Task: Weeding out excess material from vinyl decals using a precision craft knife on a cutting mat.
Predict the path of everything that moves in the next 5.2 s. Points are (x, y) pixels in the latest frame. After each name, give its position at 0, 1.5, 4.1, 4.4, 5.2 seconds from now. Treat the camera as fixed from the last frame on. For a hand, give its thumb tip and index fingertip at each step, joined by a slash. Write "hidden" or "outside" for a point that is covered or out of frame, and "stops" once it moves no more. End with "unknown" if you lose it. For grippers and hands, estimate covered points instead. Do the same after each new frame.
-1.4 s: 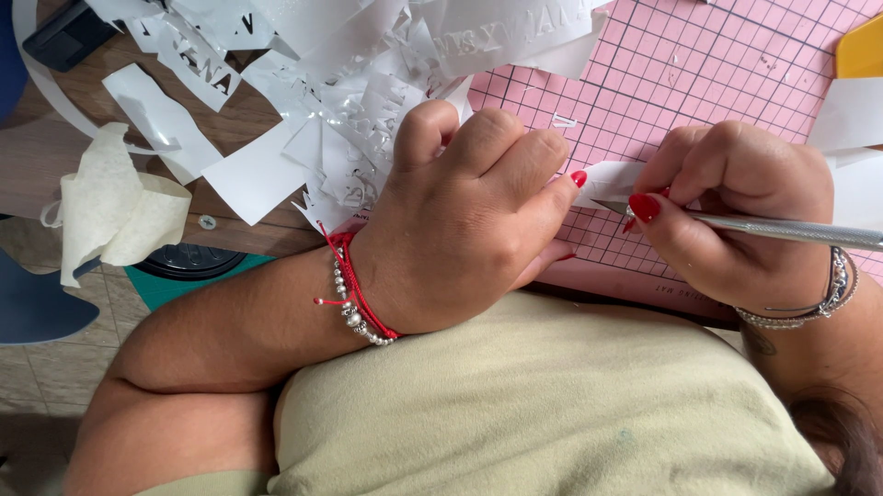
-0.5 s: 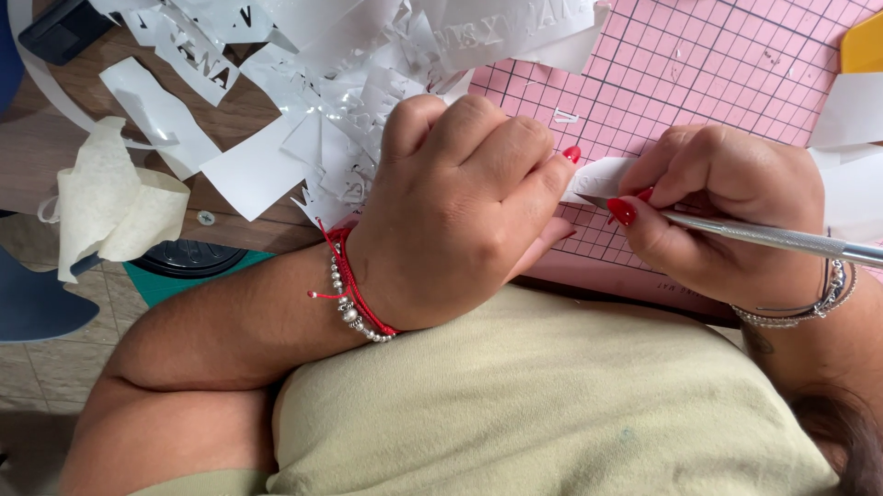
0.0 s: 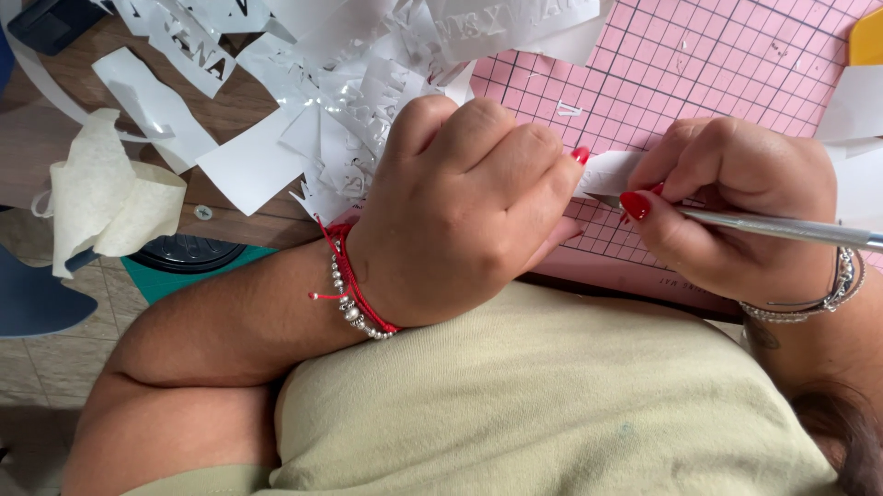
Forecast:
silver craft knife: (752, 223) outside outside outside (775, 210)
white vinyl decal strip: (604, 172) (688, 179) hidden hidden hidden
white rectangular vinyl decal piece: hidden hidden (715, 198) (648, 167) (637, 173)
left hand: (574, 180)/(546, 184) (631, 236)/(651, 158) (672, 292)/(721, 266) (610, 305)/(663, 235) (629, 331)/(647, 272)
right hand: (631, 204)/(688, 205) outside outside outside (650, 207)/(699, 206)

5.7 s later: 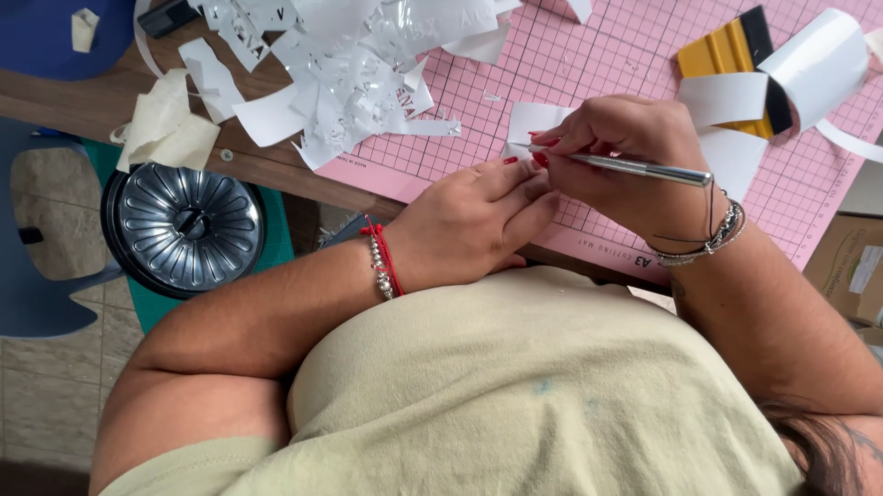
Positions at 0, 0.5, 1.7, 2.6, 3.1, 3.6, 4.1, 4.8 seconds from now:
silver craft knife: (618, 164) (633, 167) (692, 165) (684, 93) (664, 97) (747, 67) (699, 82) (679, 87)
white rectangular vinyl decal piece: (535, 130) (544, 129) (552, 137) (551, 137) (557, 141) (613, 90) (596, 133) (578, 146)
narrow white vinyl strip: hidden hidden hidden hidden hidden (549, 169) (524, 235) hidden
left hand: (534, 254)/(554, 195) (532, 256)/(559, 188) (522, 258)/(563, 183) (522, 265)/(557, 193) (524, 267)/(552, 203) (523, 261)/(552, 200) (518, 259)/(517, 253) (511, 92)/(525, 80)
right hand: (545, 157)/(563, 158) (554, 162)/(580, 163) (619, 174)/(642, 174) (703, 104)/(638, 85) (593, 124)/(642, 105) (651, 64)/(696, 72) (637, 106)/(683, 89) (610, 132)/(645, 116)

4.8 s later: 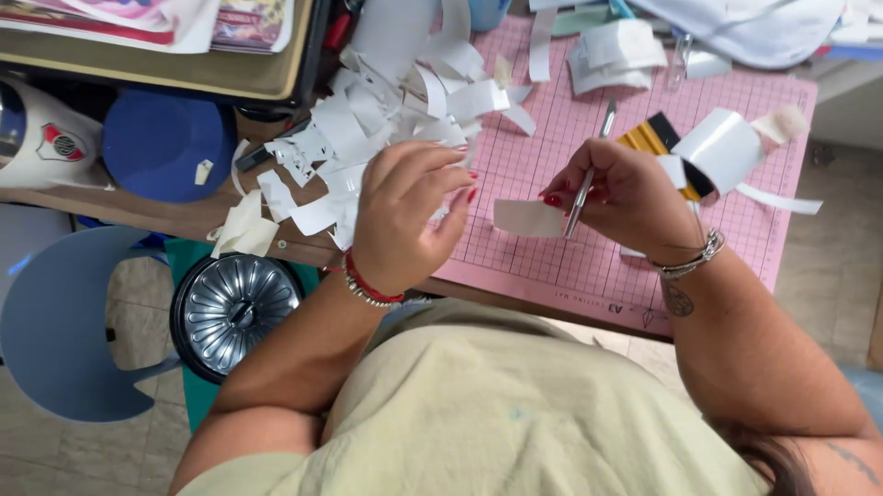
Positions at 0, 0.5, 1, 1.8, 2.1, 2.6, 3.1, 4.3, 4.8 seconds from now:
silver craft knife: (590, 171) (619, 148) (727, 147) (567, 187) (563, 193) (587, 192) (612, 194) (553, 216) (573, 197)
white rectangular vinyl decal piece: (530, 218) (524, 208) (524, 207) (508, 210) (508, 210) (514, 210) (523, 208) (519, 213) (529, 227)
left hand: (463, 187)/(468, 179) (513, 217)/(502, 187) (558, 290)/(562, 243) (559, 301)/(555, 244) (560, 299)/(555, 245) (558, 295)/(553, 246) (558, 296)/(555, 242) (554, 297)/(546, 258) (558, 296)/(546, 256)
right hand: (552, 206)/(571, 192) (562, 165)/(590, 161) (678, 130)/(634, 126) (520, 205)/(541, 192) (517, 204)/(543, 199) (545, 202)/(563, 200) (566, 203)/(597, 200) (557, 228)/(561, 193) (566, 197)/(559, 191)

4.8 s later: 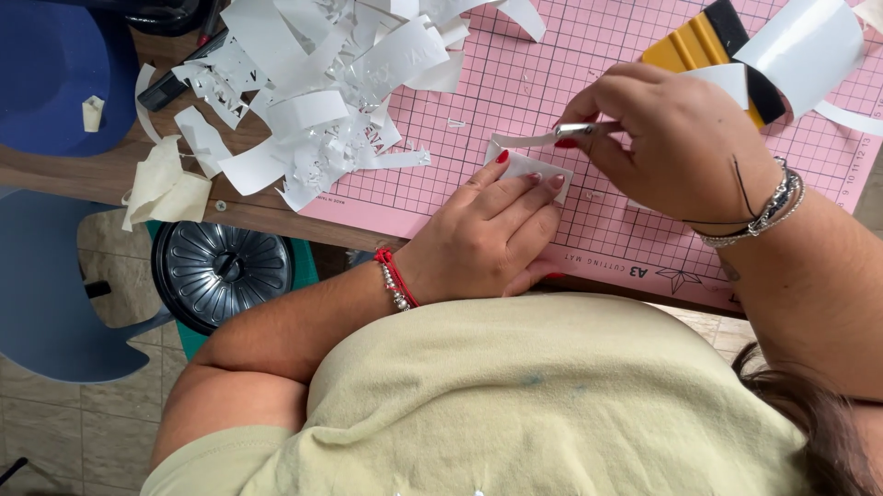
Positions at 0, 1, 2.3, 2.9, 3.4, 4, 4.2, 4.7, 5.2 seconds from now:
silver craft knife: (596, 128) (667, 222) (696, 70) (677, 62) (692, 46) (586, 118) (572, 98) stops
white rectangular vinyl decal piece: (535, 172) (541, 164) (536, 145) (533, 136) (539, 109) (554, 110) (566, 116) (557, 142) (554, 157)
thin curled white vinyl offcut: (521, 139) hidden (337, 79) stops
left hand: (570, 262)/(556, 210) (542, 205)/(529, 144) (518, 155)/(526, 117) (513, 161)/(515, 128) (513, 135)/(526, 111) (516, 138)/(528, 98) (523, 146)/(539, 103) (560, 191)/(540, 130) (558, 185)/(544, 149)
right hand: (587, 129)/(577, 120) (591, 193)/(585, 181) (617, 104)/(657, 74) (622, 96)/(656, 69) (631, 75)/(662, 39) (577, 179)/(615, 108) (569, 176)/(588, 66) (544, 182)/(564, 115) (547, 178)/(557, 133)

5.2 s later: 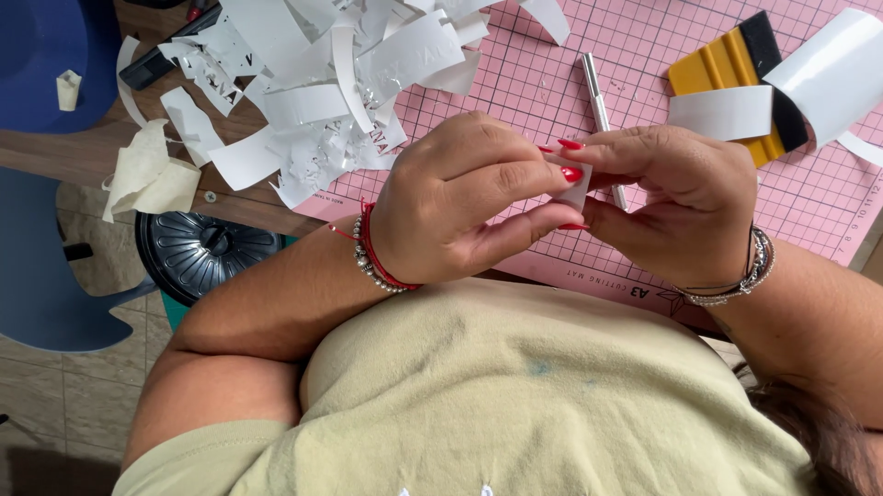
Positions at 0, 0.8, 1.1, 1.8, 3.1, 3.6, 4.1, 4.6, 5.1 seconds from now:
silver craft knife: (604, 130) (604, 130) (604, 130) (604, 130) (604, 130) (604, 130) (604, 130) (594, 146) (603, 138)
white rectangular vinyl decal piece: (574, 185) (571, 198) (565, 200) (570, 186) (547, 152) (543, 155) (540, 157) (537, 160) (533, 164)
left hand: (577, 218)/(567, 180) (576, 225)/(564, 192) (579, 242)/(557, 192) (578, 224)/(562, 201) (557, 172)/(541, 167) (528, 157)/(508, 157) (531, 184)/(521, 177) (528, 170)/(526, 153) (517, 165)/(525, 150)
right hand: (562, 200)/(578, 155) (562, 210)/(578, 169) (567, 201)/(579, 170) (560, 209)/(578, 166) (556, 202)/(591, 134) (561, 246)/(569, 98) (595, 208)/(593, 162) (591, 182)/(649, 189) (594, 174)/(644, 193)

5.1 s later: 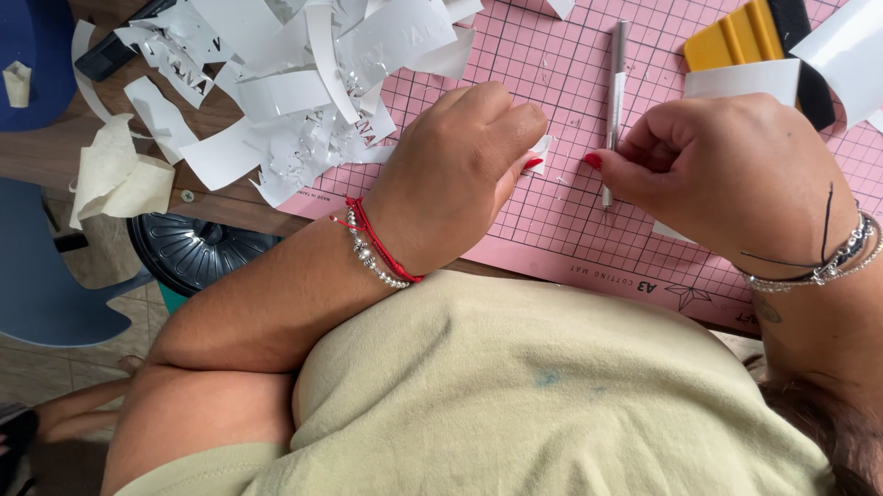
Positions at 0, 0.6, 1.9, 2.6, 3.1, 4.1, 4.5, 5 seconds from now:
silver craft knife: (614, 121) (623, 115) (583, 135) (708, 74) (699, 74) (701, 99) (700, 93) (699, 90)
white rectangular vinyl decal piece: (537, 152) (531, 149) (514, 142) stops
left hand: (519, 152)/(528, 137) (497, 149)/(501, 177) (508, 169)/(529, 160) (510, 163)/(531, 154) (509, 161)/(529, 151) (508, 159)/(528, 149) (511, 160)/(528, 149) (520, 158)/(515, 154)
right hand: (601, 159)/(656, 179) (602, 156)/(664, 187) (598, 169)/(632, 168) (600, 106)/(640, 106) (588, 101)/(641, 108) (590, 108)/(629, 128) (581, 118)/(625, 121) (578, 117)/(625, 119)

